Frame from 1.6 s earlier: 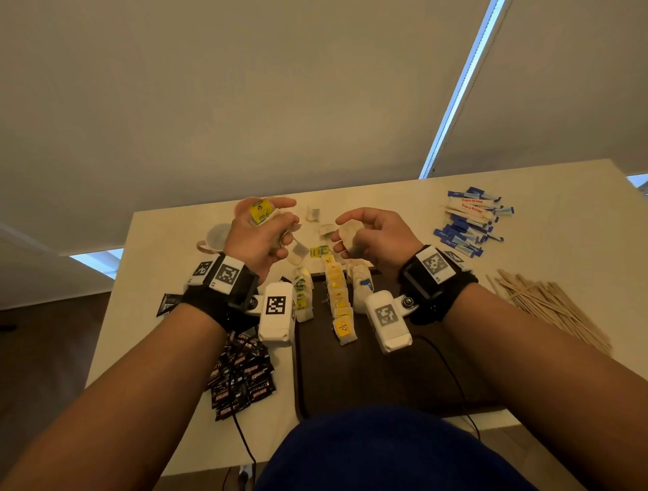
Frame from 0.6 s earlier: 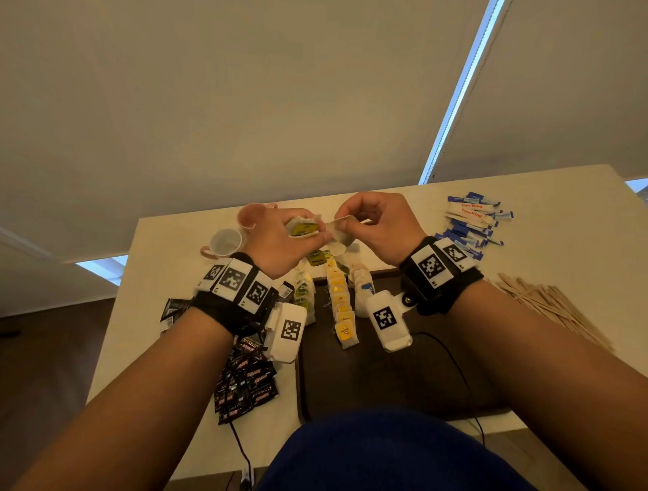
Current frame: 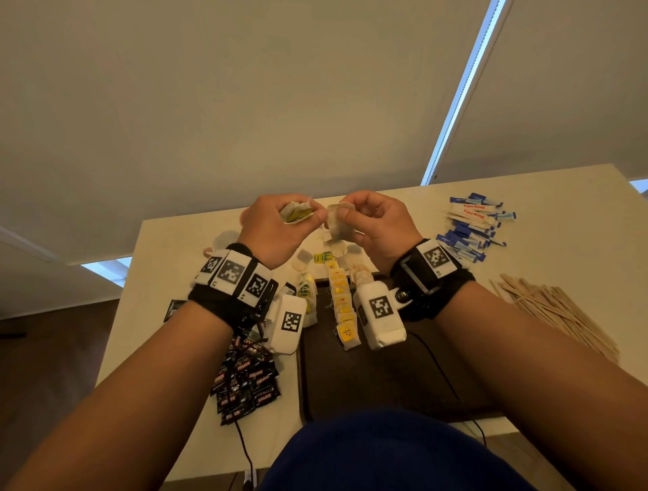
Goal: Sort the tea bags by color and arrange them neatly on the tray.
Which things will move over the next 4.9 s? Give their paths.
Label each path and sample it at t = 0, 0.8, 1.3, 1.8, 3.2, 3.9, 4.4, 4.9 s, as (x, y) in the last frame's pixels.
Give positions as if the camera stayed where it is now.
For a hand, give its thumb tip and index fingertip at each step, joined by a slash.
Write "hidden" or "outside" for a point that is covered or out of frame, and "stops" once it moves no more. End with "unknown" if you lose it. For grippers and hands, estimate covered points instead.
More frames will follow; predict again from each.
bunch of tea bags: (297, 213) (295, 187) (298, 192) (299, 234) (279, 244) (280, 253) stops
tea bag with green-yellow tag: (339, 222) (337, 207) (343, 215) (334, 252) (306, 306) (305, 318) stops
left hand: (327, 208)/(323, 213) (323, 189)/(322, 192) (327, 199)/(327, 203) (326, 245)/(326, 249) (302, 250)/(301, 254) (300, 256)/(299, 260) (297, 260)/(295, 262) (296, 259)/(294, 262)
right hand: (338, 213)/(340, 209) (326, 261)/(317, 264) (344, 260)/(335, 255) (338, 211)/(329, 209) (309, 303)/(308, 300) (310, 313)/(319, 308) (304, 316)/(319, 314) (301, 317)/(316, 314)

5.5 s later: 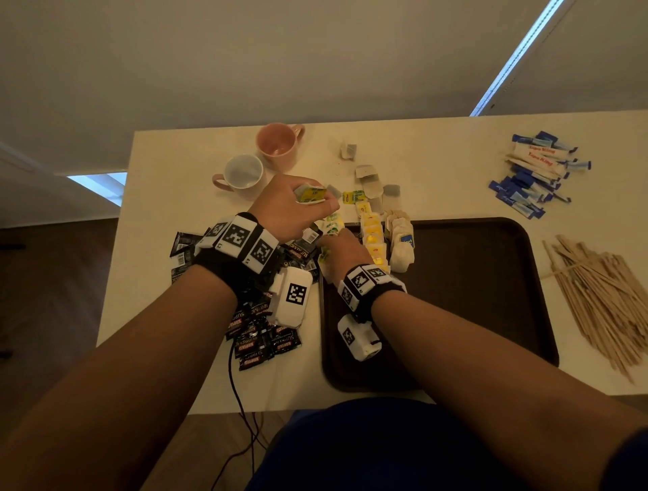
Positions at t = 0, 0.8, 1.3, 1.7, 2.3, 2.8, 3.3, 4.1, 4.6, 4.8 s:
bunch of tea bags: (311, 193) (308, 195) (308, 197) (309, 206) (346, 209) (342, 210) (326, 189) (347, 171) (351, 166) (346, 163)
tea bag with green-yellow tag: (326, 264) (329, 259) (330, 264) (339, 275) stops
tea bag with green-yellow tag: hidden hidden hidden hidden (356, 192) (389, 174) (405, 204) (406, 188) (394, 187) (391, 185)
left hand: (334, 200)/(333, 203) (333, 201)/(327, 207) (330, 202)/(325, 208) (324, 180)/(330, 189) (346, 176)/(370, 188) (347, 177)/(364, 192) (342, 154)/(343, 172) (380, 177)/(380, 178) (391, 171)/(379, 179) (381, 166)/(371, 178)
right hand: (327, 264)/(318, 245) (339, 255)/(338, 246) (331, 253)/(347, 242) (348, 204)/(349, 205) (368, 189)/(370, 187) (400, 155)/(398, 147) (404, 181)/(404, 171) (411, 172)/(407, 152) (396, 175)/(392, 176) (399, 171)/(394, 181)

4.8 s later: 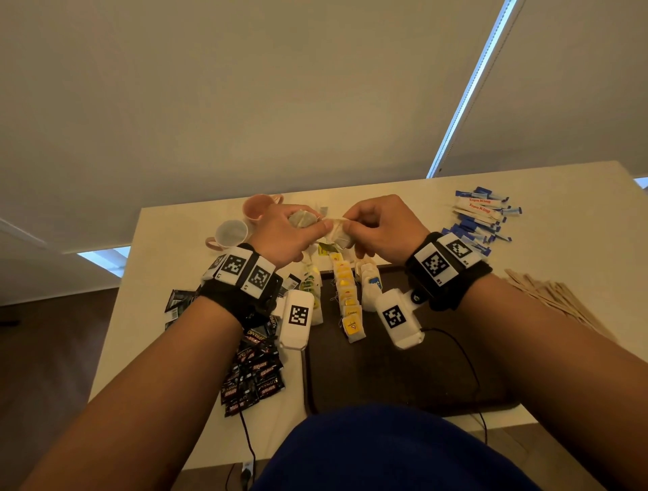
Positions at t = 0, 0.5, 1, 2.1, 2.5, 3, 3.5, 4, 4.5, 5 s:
bunch of tea bags: (303, 219) (304, 223) (310, 211) (298, 192) (295, 185) (296, 183) (299, 192) (301, 191) (301, 190) (299, 185)
tea bag with green-yellow tag: (339, 233) (352, 230) (347, 219) (343, 210) (340, 201) (334, 201) (335, 218) (335, 217) (337, 219) (335, 208)
left hand: (330, 219)/(322, 229) (332, 229)/(328, 234) (335, 214)/(342, 197) (329, 195)/(329, 197) (326, 185)/(326, 186) (324, 184)/(324, 187) (326, 197)/(326, 202) (328, 196)/(328, 203) (328, 196)/(328, 205) (327, 189)/(328, 196)
right hand: (344, 222)/(342, 230) (360, 220)/(357, 230) (353, 213)/(349, 217) (352, 211)/(347, 214) (343, 217)/(339, 207) (341, 218)/(344, 219) (367, 196)/(357, 189) (365, 198)/(358, 192) (368, 196)/(363, 193) (357, 218)/(352, 217)

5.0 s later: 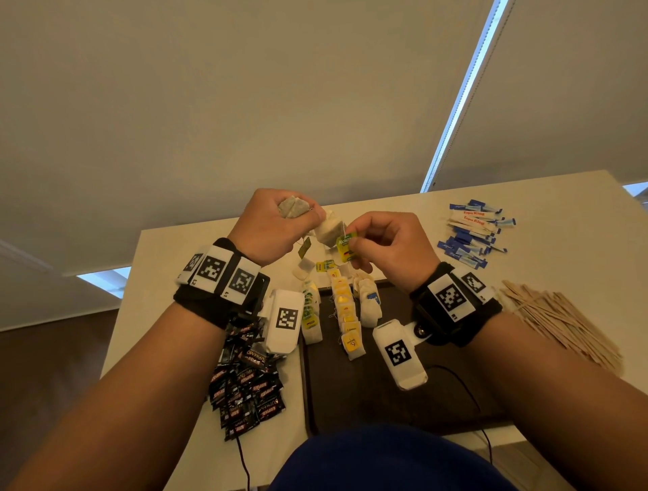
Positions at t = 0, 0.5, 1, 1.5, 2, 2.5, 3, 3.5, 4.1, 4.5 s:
right hand: (350, 238)/(345, 237) (347, 238)/(341, 237) (367, 217)/(360, 214) (370, 203)/(364, 197) (361, 220)/(350, 209) (339, 224)/(338, 229) (340, 227)/(339, 229) (346, 221)/(341, 222) (353, 216)/(343, 225) (349, 224)/(341, 226)

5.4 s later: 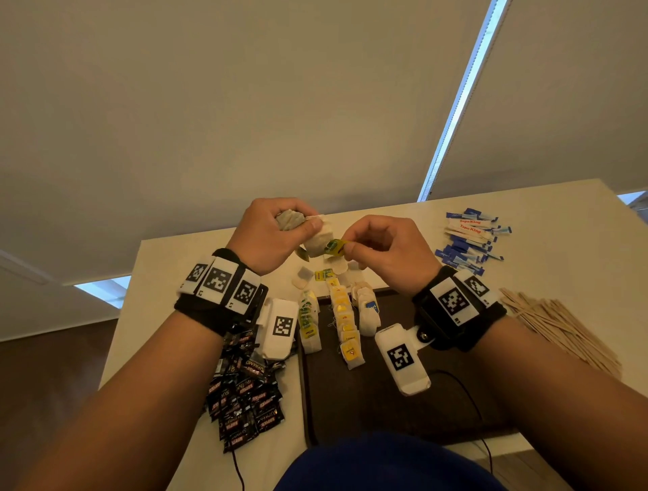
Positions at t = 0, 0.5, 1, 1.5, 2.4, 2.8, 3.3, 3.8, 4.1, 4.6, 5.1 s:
bunch of tea bags: (290, 220) (294, 226) (283, 248) (285, 277) (280, 280) (291, 293) (309, 286) (293, 286) (287, 287) (308, 257) (305, 241)
tea bag with green-yellow tag: (319, 237) (330, 239) (322, 282) (309, 347) (316, 345) stops
tea bag with green-yellow tag: hidden hidden hidden hidden hidden hidden (331, 283) (333, 271) (374, 269) (349, 275) (345, 248)
left hand: (319, 220)/(319, 220) (322, 227)/(327, 221) (308, 250)/(311, 250) (306, 279)/(307, 281) (300, 279)/(302, 277) (293, 265)/(312, 273) (307, 274)/(328, 266) (291, 278)/(307, 271) (290, 263)/(306, 274) (331, 258)/(336, 254) (333, 237)/(334, 240)
right hand: (347, 245)/(344, 243) (344, 239)/(345, 239) (328, 282)/(330, 278) (313, 346)/(315, 345) (326, 333)/(328, 328) (325, 281)/(325, 287) (343, 276)/(348, 270) (348, 274)/(347, 271) (381, 255)/(378, 245) (352, 258)/(349, 256) (340, 263)/(335, 253)

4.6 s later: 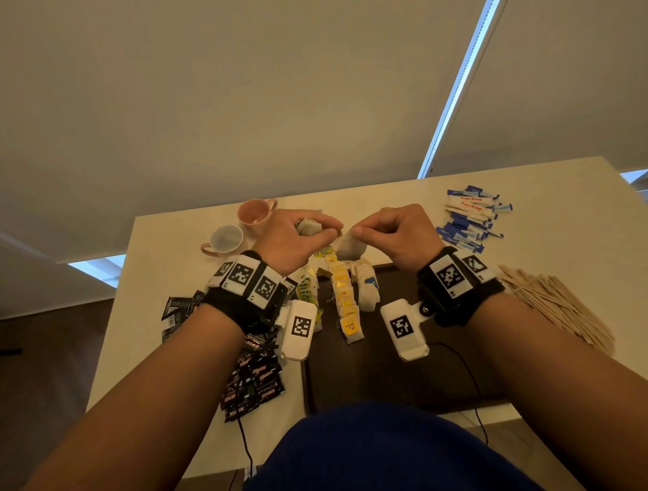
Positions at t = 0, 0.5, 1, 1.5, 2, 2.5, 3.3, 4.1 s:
bunch of tea bags: (309, 228) (306, 210) (297, 196) (299, 204) (302, 236) (298, 236) (292, 234) (282, 258)
tea bag with green-yellow tag: (350, 246) (347, 218) (341, 200) (346, 217) (342, 251) (332, 252) (329, 249) (313, 333)
left hand: (332, 229)/(338, 225) (335, 206)/(336, 210) (336, 186)/(332, 191) (335, 204)/(333, 210) (332, 240)/(331, 245) (327, 235)/(324, 242) (320, 233)/(321, 240) (306, 255)/(308, 261)
right hand: (354, 229)/(351, 227) (342, 233)/(336, 224) (341, 258)/(331, 269) (348, 254)/(343, 252) (346, 208)/(339, 190) (340, 230)/(334, 235) (335, 243)/(336, 240) (314, 326)/(315, 322)

